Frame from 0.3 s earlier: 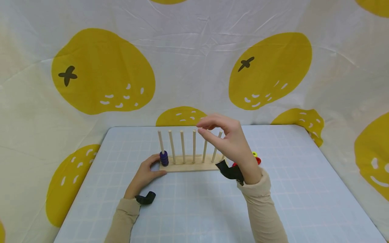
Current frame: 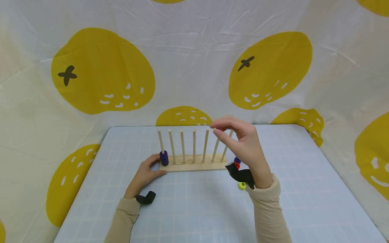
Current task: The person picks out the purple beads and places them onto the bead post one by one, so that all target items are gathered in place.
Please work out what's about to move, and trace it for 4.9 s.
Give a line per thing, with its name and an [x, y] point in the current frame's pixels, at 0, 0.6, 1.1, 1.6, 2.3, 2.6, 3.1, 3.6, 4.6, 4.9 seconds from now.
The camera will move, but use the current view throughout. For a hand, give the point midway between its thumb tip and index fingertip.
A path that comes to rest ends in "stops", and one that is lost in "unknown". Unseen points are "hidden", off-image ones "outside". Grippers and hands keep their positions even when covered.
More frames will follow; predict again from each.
purple bead: [237, 160] [237, 160] [237, 160] [237, 160] [237, 160] [237, 160] [237, 160] [238, 160] [241, 167] [241, 168]
right hand: [214, 131] [254, 127] [256, 131] [248, 144] [244, 156] [242, 159] [240, 161] [240, 162] [242, 170] [242, 170]

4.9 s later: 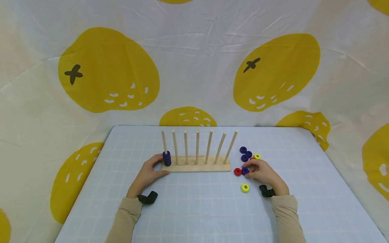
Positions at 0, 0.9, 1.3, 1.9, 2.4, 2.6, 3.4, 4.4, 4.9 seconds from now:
purple bead: [245, 171] [246, 170] [248, 168] [249, 164] [249, 162] [249, 160] [249, 154] [249, 144] [249, 137]
right hand: [245, 173] [246, 173] [248, 170] [249, 165] [248, 163] [248, 162] [248, 155] [248, 145] [249, 139]

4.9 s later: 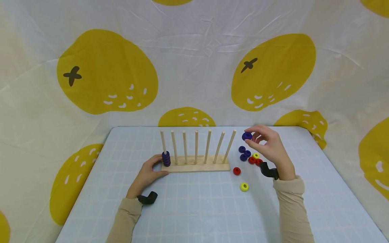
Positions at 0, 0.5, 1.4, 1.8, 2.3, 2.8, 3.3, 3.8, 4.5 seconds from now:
purple bead: [247, 136] [244, 129] [228, 116] [217, 113] [200, 112] [186, 115] [169, 118] [162, 121] [159, 125]
right hand: [247, 138] [245, 130] [227, 117] [215, 113] [198, 113] [182, 116] [165, 119] [158, 122] [155, 126]

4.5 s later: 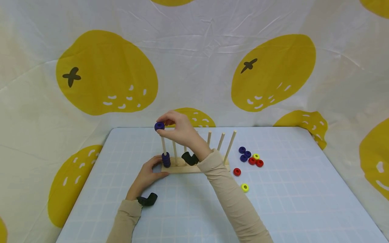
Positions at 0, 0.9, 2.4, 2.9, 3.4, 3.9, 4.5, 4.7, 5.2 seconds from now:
purple bead: [159, 126] [161, 128] [162, 135] [165, 152] stops
right hand: [155, 127] [157, 130] [158, 137] [158, 137] [156, 131] [162, 129] [181, 134] [188, 136] [218, 139]

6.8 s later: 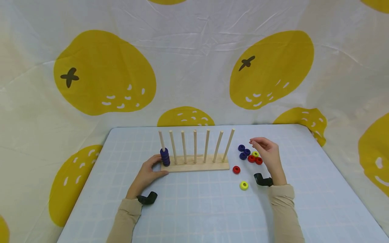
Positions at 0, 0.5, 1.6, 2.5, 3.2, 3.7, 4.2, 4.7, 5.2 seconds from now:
purple bead: [243, 156] [243, 156] [243, 156] [242, 158] [242, 157] [243, 155] [246, 152] [247, 150] [248, 147]
right hand: [253, 141] [249, 149] [244, 157] [243, 159] [243, 158] [244, 157] [246, 155] [247, 152] [248, 149]

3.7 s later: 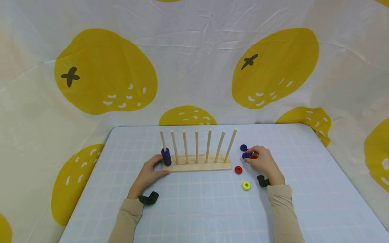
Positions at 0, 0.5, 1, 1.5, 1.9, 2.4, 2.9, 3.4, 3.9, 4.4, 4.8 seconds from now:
purple bead: [246, 156] [248, 153] [249, 150] [250, 148] [251, 146] [252, 143] [251, 140] [249, 136] [245, 130] [240, 122] [236, 115]
right hand: [246, 157] [248, 155] [249, 152] [250, 149] [250, 147] [252, 143] [251, 141] [249, 137] [246, 131] [240, 123] [235, 115]

